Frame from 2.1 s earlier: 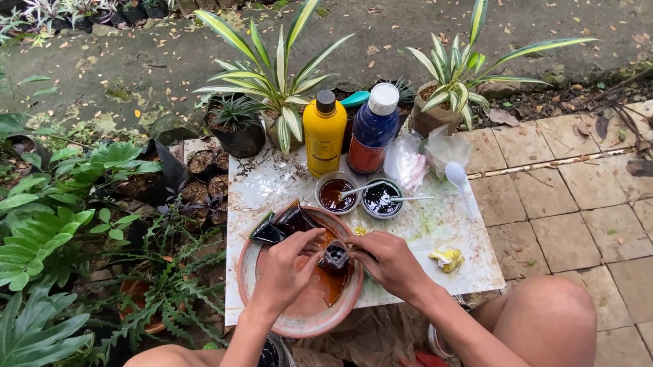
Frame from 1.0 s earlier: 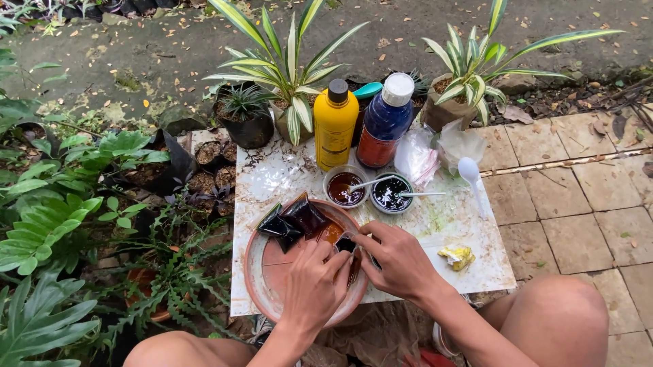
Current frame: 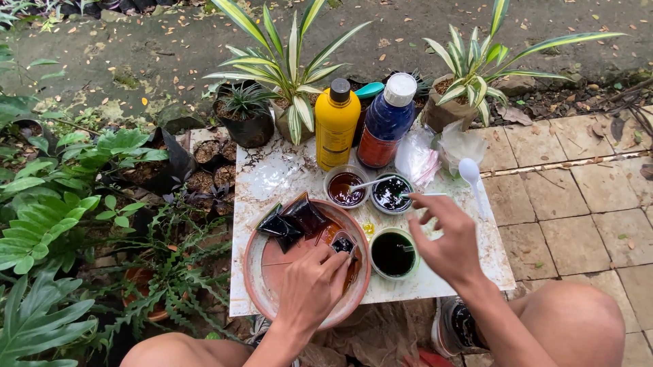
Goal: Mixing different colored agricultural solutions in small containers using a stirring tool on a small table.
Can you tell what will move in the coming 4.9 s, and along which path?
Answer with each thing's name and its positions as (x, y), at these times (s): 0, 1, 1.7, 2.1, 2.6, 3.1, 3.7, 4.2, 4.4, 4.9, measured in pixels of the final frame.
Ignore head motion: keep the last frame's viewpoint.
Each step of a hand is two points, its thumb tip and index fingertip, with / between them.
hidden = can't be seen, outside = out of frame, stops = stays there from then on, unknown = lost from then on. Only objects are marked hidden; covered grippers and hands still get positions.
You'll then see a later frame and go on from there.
clear green-stained plastic spoon: (406, 248) (404, 243) (407, 242) (414, 238) (395, 223) (358, 231) (406, 214) (407, 238) stops
right hand: (409, 219)/(407, 196) (407, 236)/(410, 232) (432, 225)/(427, 228) (438, 218)/(431, 223) (420, 206)/(413, 210) (369, 232)/(368, 226) (432, 199)/(425, 203) (421, 221)/(417, 226) (415, 229)/(411, 233) (419, 230)/(417, 231)

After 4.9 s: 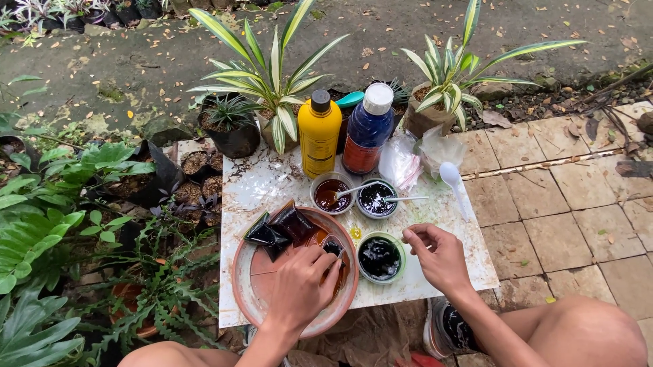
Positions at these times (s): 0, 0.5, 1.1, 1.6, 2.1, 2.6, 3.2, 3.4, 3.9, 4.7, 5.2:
clear green-stained plastic spoon: (394, 246) (399, 243) (369, 225) (354, 235) (394, 227) (391, 242) (392, 244) (394, 244) (398, 238) (351, 233) (380, 215)
right hand: (404, 233)/(403, 234) (421, 219)/(417, 224) (391, 210)/(387, 212) (370, 229)/(367, 221) (414, 208)/(410, 213) (402, 227)/(400, 231) (400, 231)/(399, 232) (404, 229)/(403, 233) (414, 216)/(412, 221) (361, 230)/(360, 220) (401, 207)/(397, 204)

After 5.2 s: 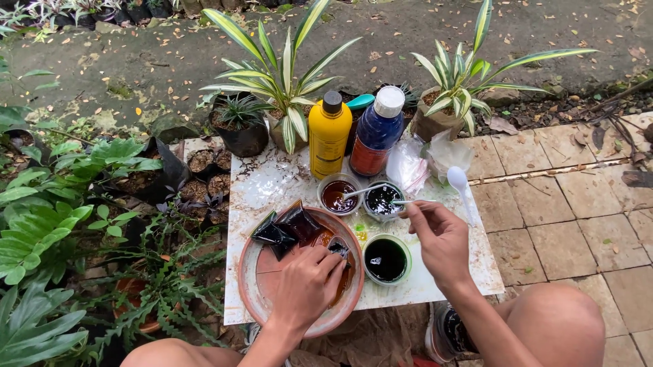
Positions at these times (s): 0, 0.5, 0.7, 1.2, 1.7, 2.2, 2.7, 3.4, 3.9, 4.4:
clear green-stained plastic spoon: (388, 217) (406, 236) (405, 245) (390, 252) (397, 265) (399, 250) (407, 252) stops
right hand: (409, 209)/(405, 206) (425, 221)/(420, 227) (415, 233)/(413, 233) (395, 255)/(391, 247) (401, 270)/(399, 261) (407, 252)/(404, 245) (415, 256)/(414, 247) (425, 253)/(423, 246) (425, 251)/(421, 250) (427, 247)/(422, 247)

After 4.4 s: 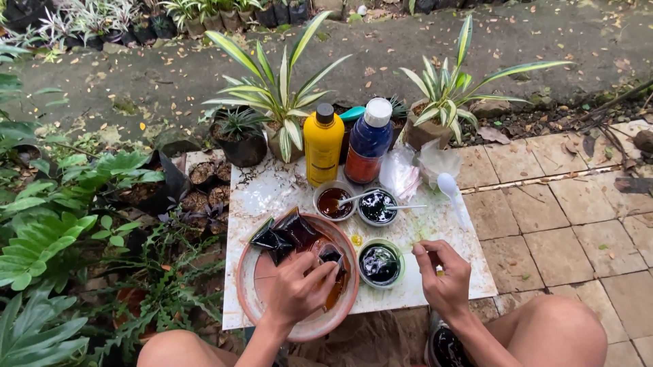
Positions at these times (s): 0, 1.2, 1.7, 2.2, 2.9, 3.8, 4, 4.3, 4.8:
right hand: (417, 249)/(413, 249) (407, 250)/(404, 250) (410, 248)/(406, 247) (399, 243)/(398, 245) (399, 252)/(397, 248) stops

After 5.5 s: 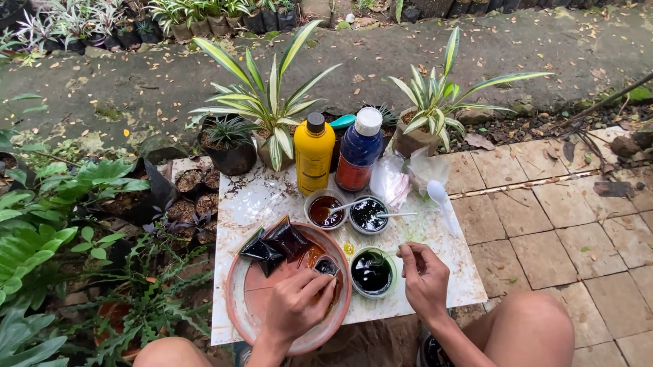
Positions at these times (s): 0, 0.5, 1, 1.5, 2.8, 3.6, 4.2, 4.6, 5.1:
clear green-stained plastic spoon: (388, 256) (389, 257) (392, 261) (393, 258) (393, 258) (388, 257) (360, 254) (344, 271) (393, 254)
right hand: (404, 249)/(399, 249) (406, 244)/(399, 249) (416, 243)/(407, 249) (419, 242)/(410, 247) (419, 242)/(409, 247) (411, 241)/(403, 246) (386, 242)/(378, 246) (358, 278)/(353, 269) (418, 241)/(412, 243)

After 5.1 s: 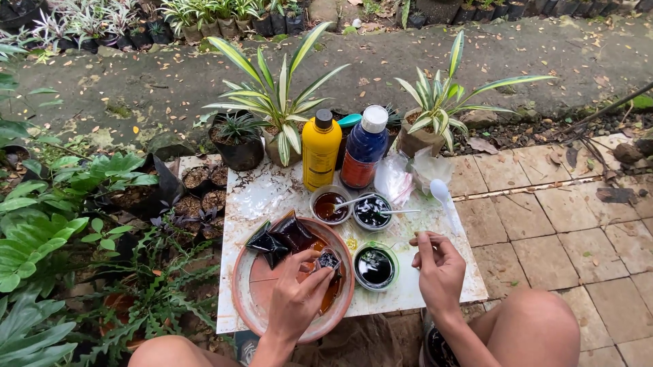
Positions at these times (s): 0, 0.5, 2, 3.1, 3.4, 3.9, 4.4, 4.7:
right hand: (421, 234)/(415, 237) (406, 248)/(401, 248) (399, 246)/(397, 246) (414, 239)/(407, 244) (415, 239)/(408, 242) (416, 238)/(409, 241) (419, 235)/(411, 241) (424, 233)/(415, 239)

